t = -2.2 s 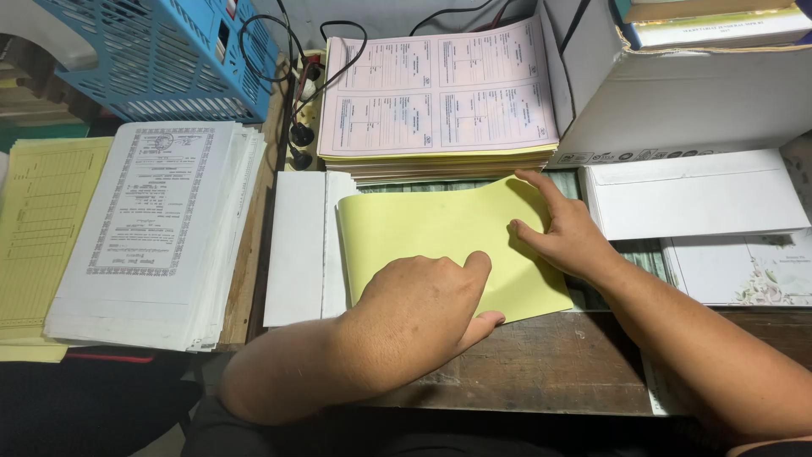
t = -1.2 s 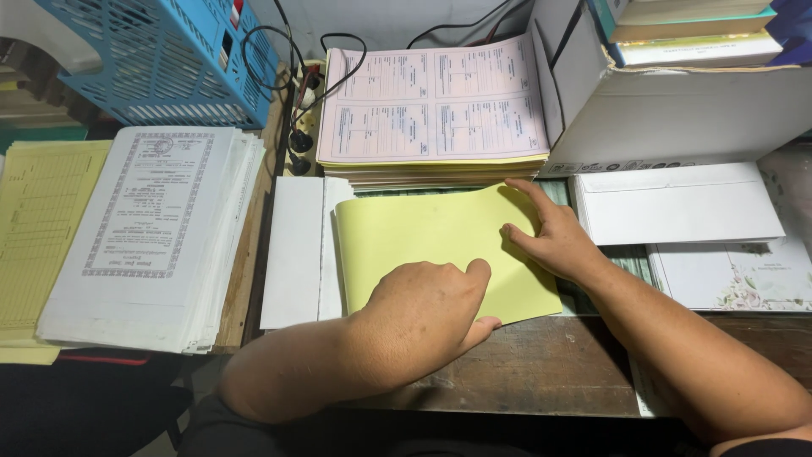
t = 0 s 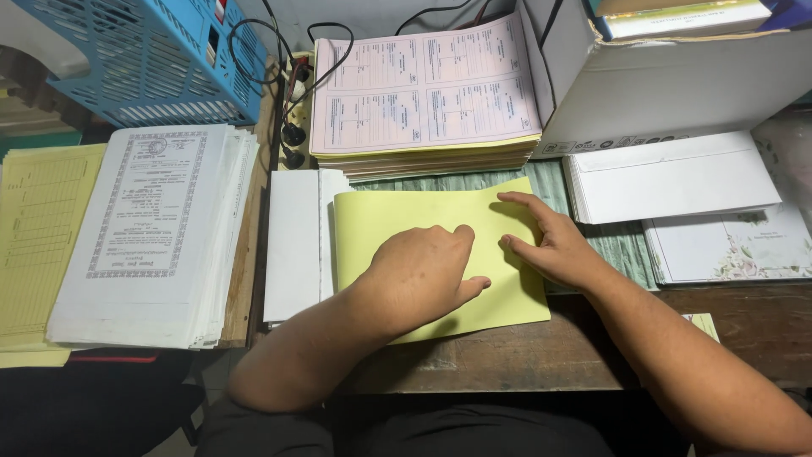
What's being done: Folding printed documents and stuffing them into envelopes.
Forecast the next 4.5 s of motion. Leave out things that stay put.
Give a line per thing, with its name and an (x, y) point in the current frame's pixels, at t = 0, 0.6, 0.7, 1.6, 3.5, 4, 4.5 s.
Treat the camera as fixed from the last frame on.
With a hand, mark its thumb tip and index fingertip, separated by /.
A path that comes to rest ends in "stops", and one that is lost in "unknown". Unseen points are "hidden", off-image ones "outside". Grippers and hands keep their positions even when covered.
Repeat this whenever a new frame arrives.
yellow printed form sheet: (441, 264) (453, 256) (457, 256) (470, 236) (470, 255) (465, 260) (459, 266)
left hand: (477, 281)/(450, 260) (521, 324)/(509, 320) (522, 328)/(511, 321) (518, 314)/(531, 281) unknown
right hand: (507, 235)/(498, 192) (520, 222)/(549, 151) (525, 224)/(552, 153) (573, 191)/(562, 177) (577, 194)/(569, 188) (552, 210)/(542, 199) (578, 236)/(532, 213)

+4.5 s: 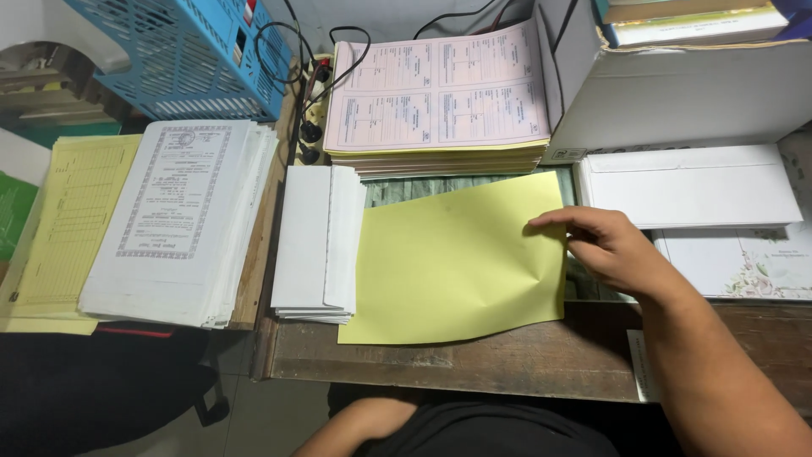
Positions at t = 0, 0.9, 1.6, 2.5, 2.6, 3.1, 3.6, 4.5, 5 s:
yellow printed form sheet: (457, 265) (436, 237) (487, 259) (475, 251) (475, 250) (465, 247) (463, 244) (459, 246) (451, 249)
right hand: (575, 242)/(531, 217) (553, 237)/(544, 194) (567, 265)/(550, 203) (568, 214)/(589, 171) (567, 213)/(582, 175) (554, 227)/(529, 199) (536, 239)/(518, 228) (511, 252)/(508, 225) (500, 270)/(495, 231)

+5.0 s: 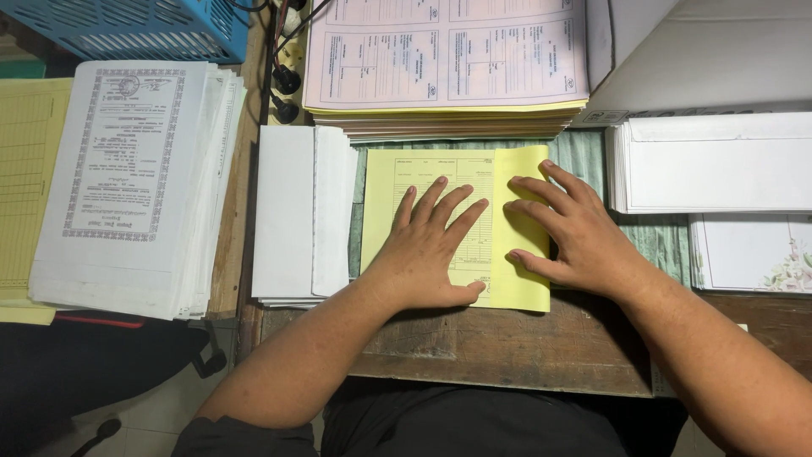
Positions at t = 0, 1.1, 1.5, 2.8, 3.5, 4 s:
left hand: (478, 292)/(482, 204) (491, 291)/(487, 205) (493, 292)/(487, 205) (493, 298)/(485, 205) stops
right hand: (512, 254)/(508, 208) (509, 258)/(506, 208) (509, 260)/(506, 210) (506, 259)/(503, 207) (506, 260)/(501, 209) (514, 257)/(527, 193)

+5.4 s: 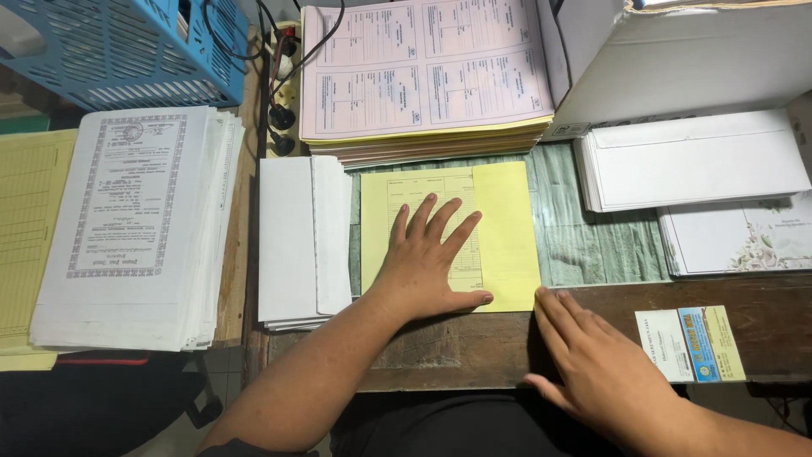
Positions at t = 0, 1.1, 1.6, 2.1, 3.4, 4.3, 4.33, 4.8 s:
yellow printed form sheet: (449, 239) (472, 211) (472, 228) (485, 248) (456, 242) (450, 244) stops
left hand: (492, 300)/(477, 213) (493, 279)/(477, 190) (481, 292)/(498, 241) (472, 286)/(477, 235) (440, 256)/(447, 189) (433, 264)/(450, 233) (434, 264)/(450, 230) (454, 247)/(450, 196)
right hand: (523, 380)/(536, 304) (535, 217)/(552, 154) (543, 258)/(518, 246) (544, 259)/(532, 250) (498, 256)/(491, 219) (496, 269)/(486, 222) stops

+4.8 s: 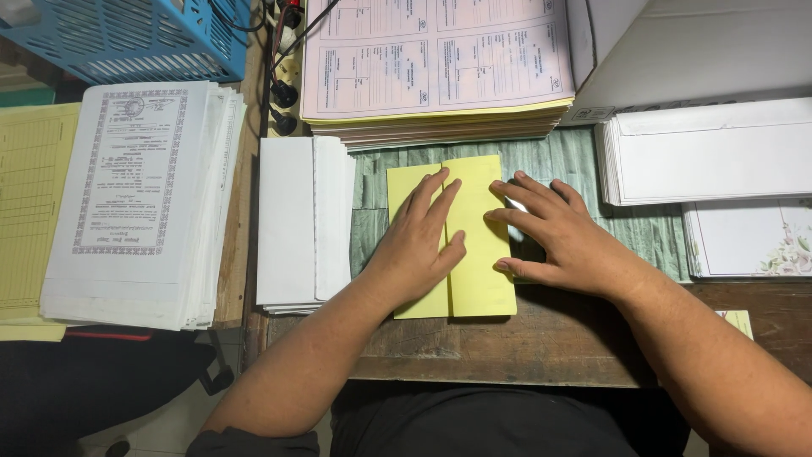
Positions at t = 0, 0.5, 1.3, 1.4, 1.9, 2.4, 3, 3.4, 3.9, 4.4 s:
left hand: (455, 239)/(455, 185) (476, 255)/(462, 196) (481, 262)/(465, 197) (481, 262)/(464, 197) (483, 262)/(465, 197) (487, 273)/(466, 197) (486, 273)/(470, 197) (486, 273)/(479, 204) (487, 273)/(478, 202) (488, 289)/(466, 197)
right hand: (495, 268)/(487, 218) (498, 266)/(498, 205) (501, 270)/(505, 208) (499, 270)/(504, 208) (501, 269)/(505, 208) (500, 271)/(504, 207) (502, 275)/(502, 202) stops

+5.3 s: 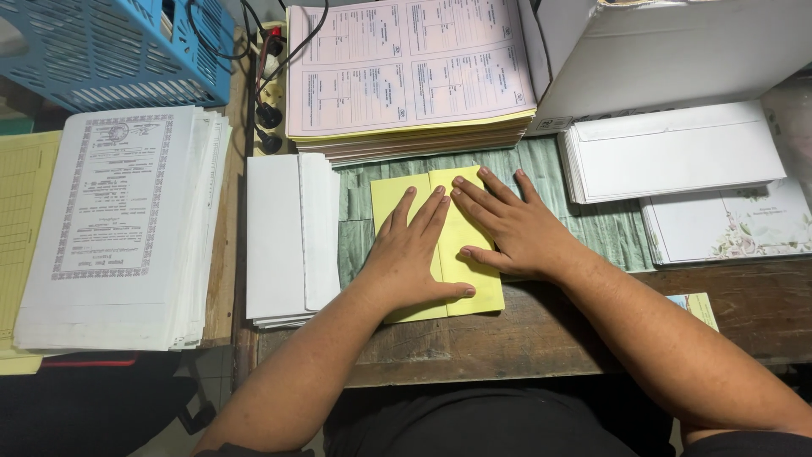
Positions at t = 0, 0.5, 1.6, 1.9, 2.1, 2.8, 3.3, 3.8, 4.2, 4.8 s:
yellow printed form sheet: (436, 245) (436, 243) (438, 243) (437, 238) (439, 237) (455, 220) (453, 230) (458, 230) stops
left hand: (476, 295)/(444, 203) (475, 296)/(444, 203) (477, 298)/(444, 202) (479, 309)/(446, 199) (479, 310)/(449, 195) (378, 187)/(402, 195) (418, 216)/(412, 218) (448, 235)/(451, 225) (459, 242)/(447, 199) (464, 261)/(459, 210)
right hand: (461, 251)/(454, 189) (483, 318)/(471, 228) (465, 225)/(474, 167) (462, 250)/(469, 174) (477, 229)/(515, 148) (492, 231)/(494, 235) (497, 226)/(494, 209) (497, 232)/(477, 212) (492, 232)/(479, 195) (492, 235)/(483, 185)

